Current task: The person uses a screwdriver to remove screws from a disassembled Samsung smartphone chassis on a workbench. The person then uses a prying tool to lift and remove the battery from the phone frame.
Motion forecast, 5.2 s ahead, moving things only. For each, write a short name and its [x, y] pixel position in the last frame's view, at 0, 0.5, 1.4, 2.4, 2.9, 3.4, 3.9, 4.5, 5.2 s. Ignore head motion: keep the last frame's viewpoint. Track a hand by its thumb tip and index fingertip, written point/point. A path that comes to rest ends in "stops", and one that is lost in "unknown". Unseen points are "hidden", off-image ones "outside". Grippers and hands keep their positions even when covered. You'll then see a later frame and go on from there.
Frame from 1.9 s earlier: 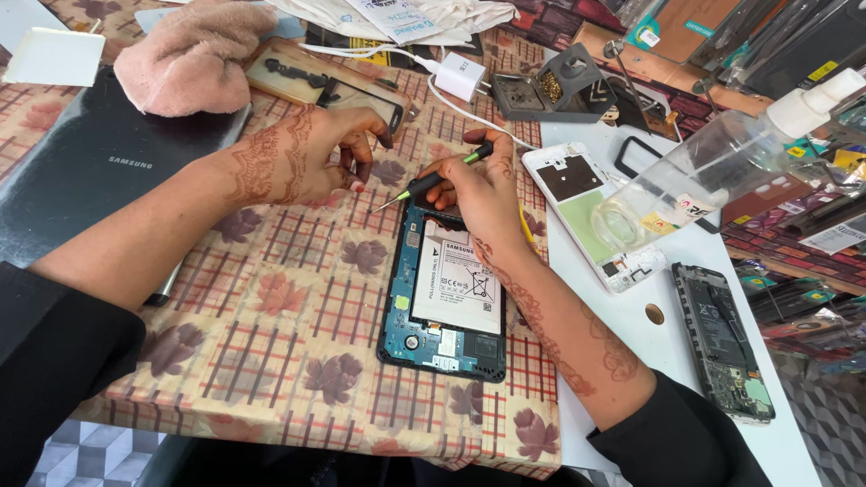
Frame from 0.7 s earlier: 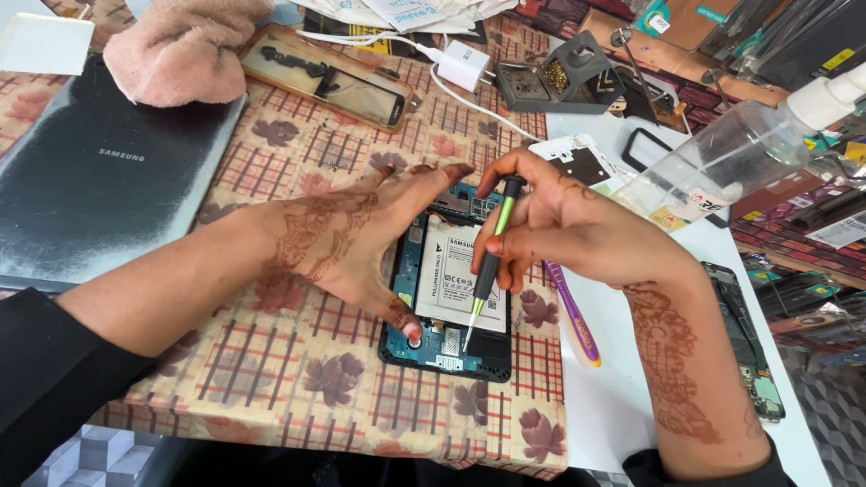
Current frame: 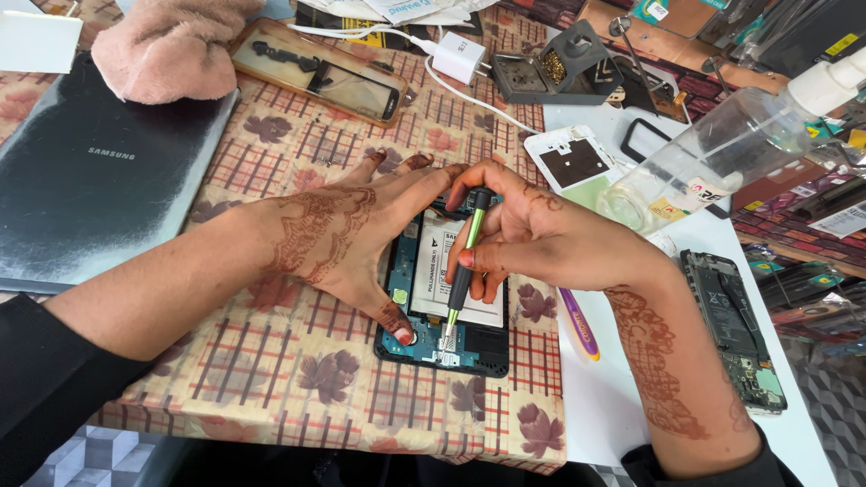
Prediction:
black and green precision screwdriver: [464, 268] [489, 254] [541, 205] [479, 265] [475, 268] [472, 273] [472, 273] [474, 271] [488, 334]
left hand: [399, 343]/[465, 177] [395, 341]/[421, 171] [417, 257]/[423, 162] [416, 250]/[413, 161] stops
right hand: [469, 258]/[450, 210] [489, 237]/[480, 177] [562, 185]/[557, 186] [489, 264]/[501, 197] [475, 279]/[493, 199] [473, 279]/[492, 202] [473, 281]/[491, 203] [474, 282]/[498, 197] [481, 360]/[531, 281]

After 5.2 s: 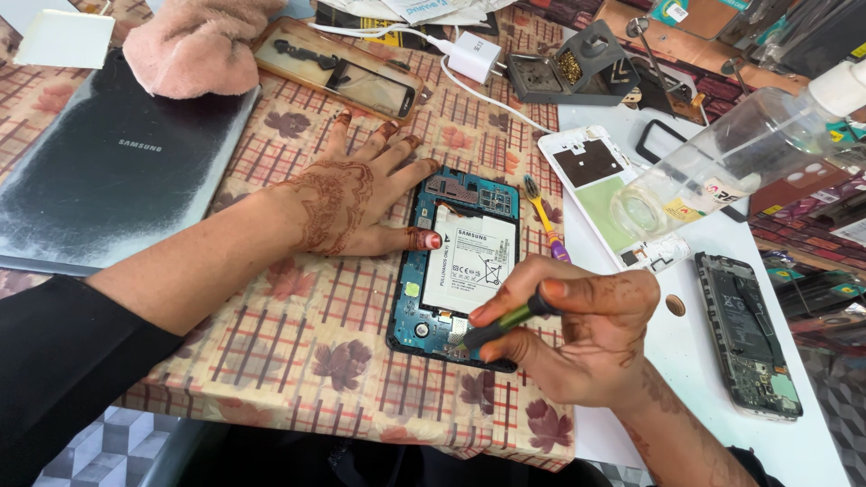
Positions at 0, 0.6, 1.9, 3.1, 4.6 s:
black and green precision screwdriver: [499, 325] [502, 318] [504, 339] [497, 339] [455, 224]
left hand: [432, 245]/[429, 158] [432, 245]/[428, 155] [435, 242]/[428, 156] [334, 156]/[340, 150] [359, 182]/[371, 164]
right hand: [492, 351]/[543, 271] [491, 369]/[552, 270] [499, 349]/[540, 321] [487, 371]/[512, 313] [485, 242]/[480, 224]

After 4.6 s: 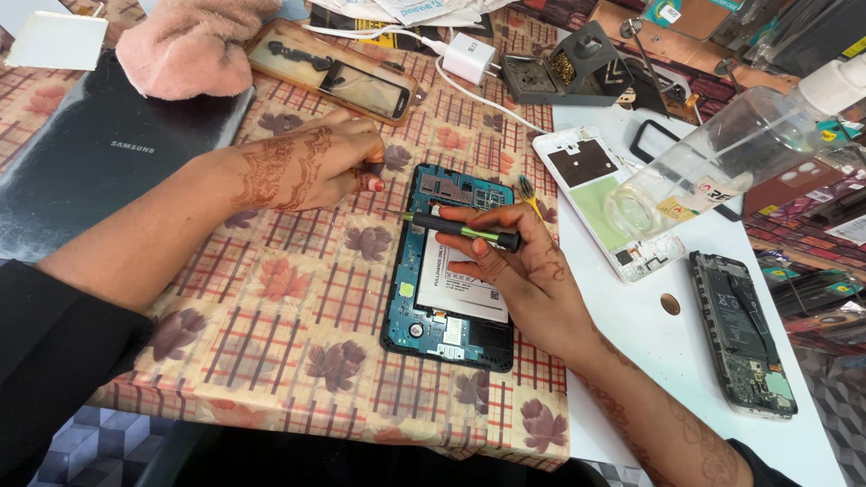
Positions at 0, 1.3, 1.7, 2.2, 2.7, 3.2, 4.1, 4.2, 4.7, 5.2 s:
black and green precision screwdriver: [451, 227] [527, 284] [526, 286] [527, 285] [532, 286] [536, 289] [537, 291] [539, 295] [512, 341] [508, 342]
left hand: [356, 186]/[367, 168] [355, 184]/[370, 171] [355, 187]/[375, 168] [352, 189]/[372, 170] [351, 191]/[370, 171] [356, 191]/[377, 170] [358, 191]/[376, 172] [359, 192]/[375, 172] [413, 222]/[414, 168] [399, 210]/[405, 160]
right hand: [481, 245]/[476, 228] [564, 253]/[558, 232] [560, 251]/[557, 232] [560, 250]/[557, 233] [567, 255]/[564, 236] [571, 267]/[569, 244] [569, 272]/[570, 248] [571, 277]/[572, 252] [513, 354]/[566, 300] [508, 366]/[545, 322]

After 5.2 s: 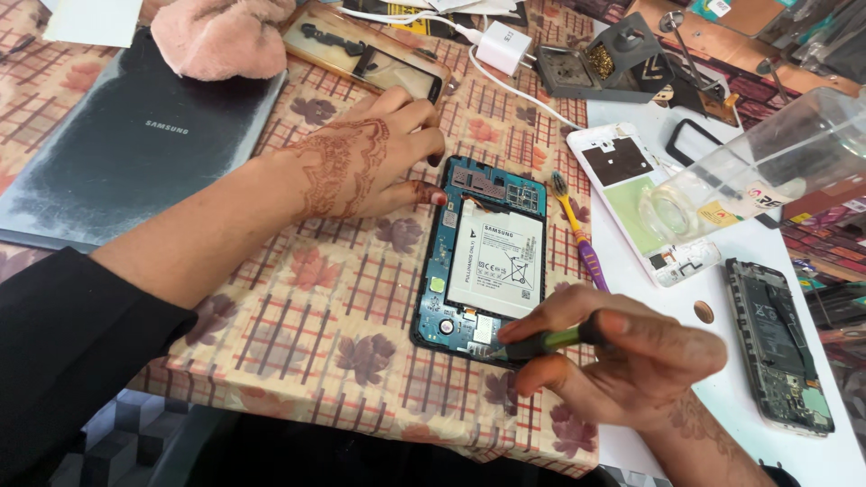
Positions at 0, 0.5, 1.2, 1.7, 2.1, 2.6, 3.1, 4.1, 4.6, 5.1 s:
black and green precision screwdriver: [545, 344] [557, 345] [555, 321] [555, 312] [561, 310] [557, 312] [556, 303] [554, 280] stops
left hand: [428, 203]/[437, 152] [395, 174]/[426, 147] [369, 178]/[383, 153] [393, 184]/[412, 171] [437, 222]/[465, 223] [473, 251]/[480, 236] [451, 221]/[467, 216] stops
right hand: [543, 368]/[585, 325] [567, 354]/[647, 312] [551, 363]/[631, 292] [549, 351]/[631, 275] [550, 333]/[638, 265] [561, 339]/[630, 274] [553, 323]/[621, 259] [532, 295]/[612, 219] [539, 280]/[615, 209] [536, 275]/[611, 210]

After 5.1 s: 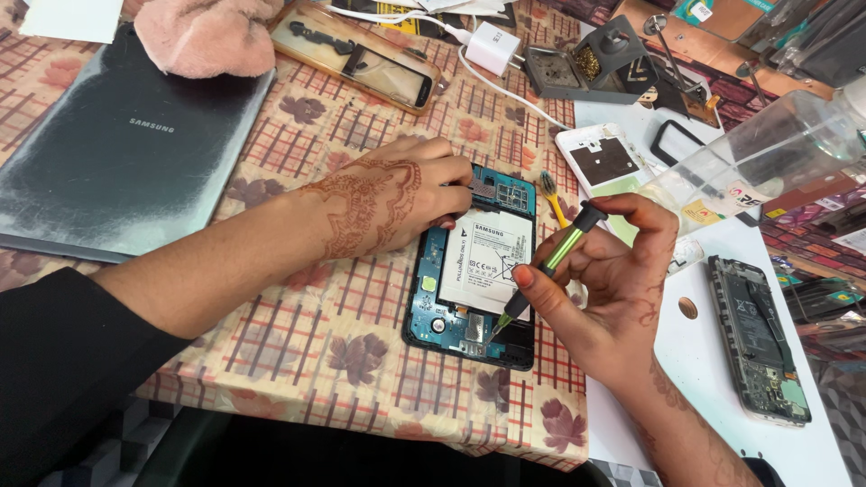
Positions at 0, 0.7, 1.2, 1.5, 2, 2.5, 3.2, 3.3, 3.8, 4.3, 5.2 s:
black and green precision screwdriver: [543, 272] [541, 276] [545, 275] [546, 278] [553, 262] [554, 237] [554, 237] [564, 243] [553, 271] [549, 272] [550, 333]
left hand: [437, 222]/[457, 211] [455, 303]/[473, 288] [438, 355]/[470, 322] [441, 353]/[473, 324] [455, 338]/[470, 326] [372, 162]/[401, 157] [379, 169]/[400, 162] [379, 169]/[403, 158] [376, 168]/[401, 162] [375, 171]/[402, 161] [373, 172]/[394, 166]
right hand: [525, 273]/[598, 208] [524, 277]/[597, 210] [524, 284]/[600, 213] [527, 283]/[605, 213] [538, 265]/[636, 211] [545, 242]/[623, 197] [543, 243]/[614, 191] [552, 247]/[617, 188] [543, 269]/[582, 200] [538, 271]/[575, 203] [516, 350]/[603, 278]

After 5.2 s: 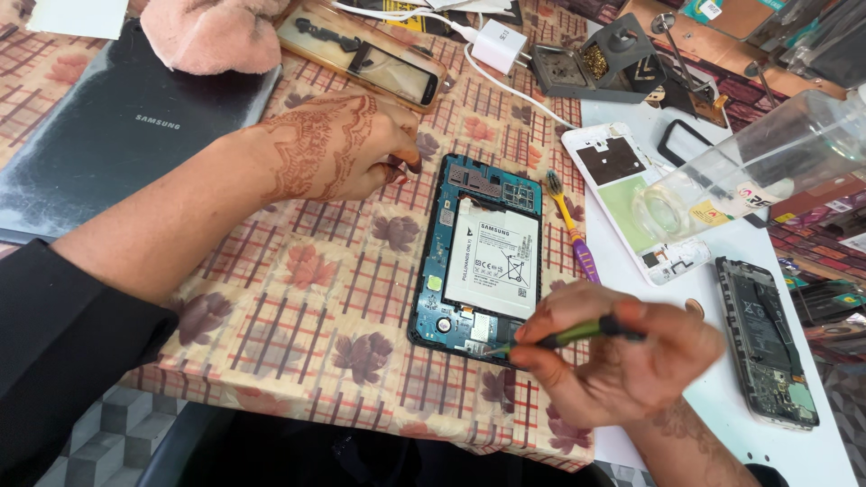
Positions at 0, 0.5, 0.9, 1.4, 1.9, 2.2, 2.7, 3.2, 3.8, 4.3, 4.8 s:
black and green precision screwdriver: [558, 335] [552, 364] [563, 348] [555, 326] [552, 310] [562, 315] [586, 296] [554, 212] [555, 207] [554, 212] [564, 225]
left hand: [380, 172]/[400, 166] [389, 181]/[418, 161] [393, 178]/[424, 156] [444, 217]/[439, 185] [463, 387]/[470, 354] [452, 416]/[473, 363] [447, 418]/[472, 357] [405, 143]/[407, 134] [383, 177]/[412, 173] [396, 179]/[423, 163] [471, 249]/[476, 238]
right hand: [523, 352]/[612, 281] [515, 388]/[543, 348] [549, 363]/[647, 317] [557, 355]/[635, 301] [555, 328]/[631, 278] [557, 333]/[638, 274] [569, 289]/[664, 237] [578, 221]/[597, 203] [584, 218]/[600, 199] [579, 220]/[599, 198] [576, 224]/[636, 186]

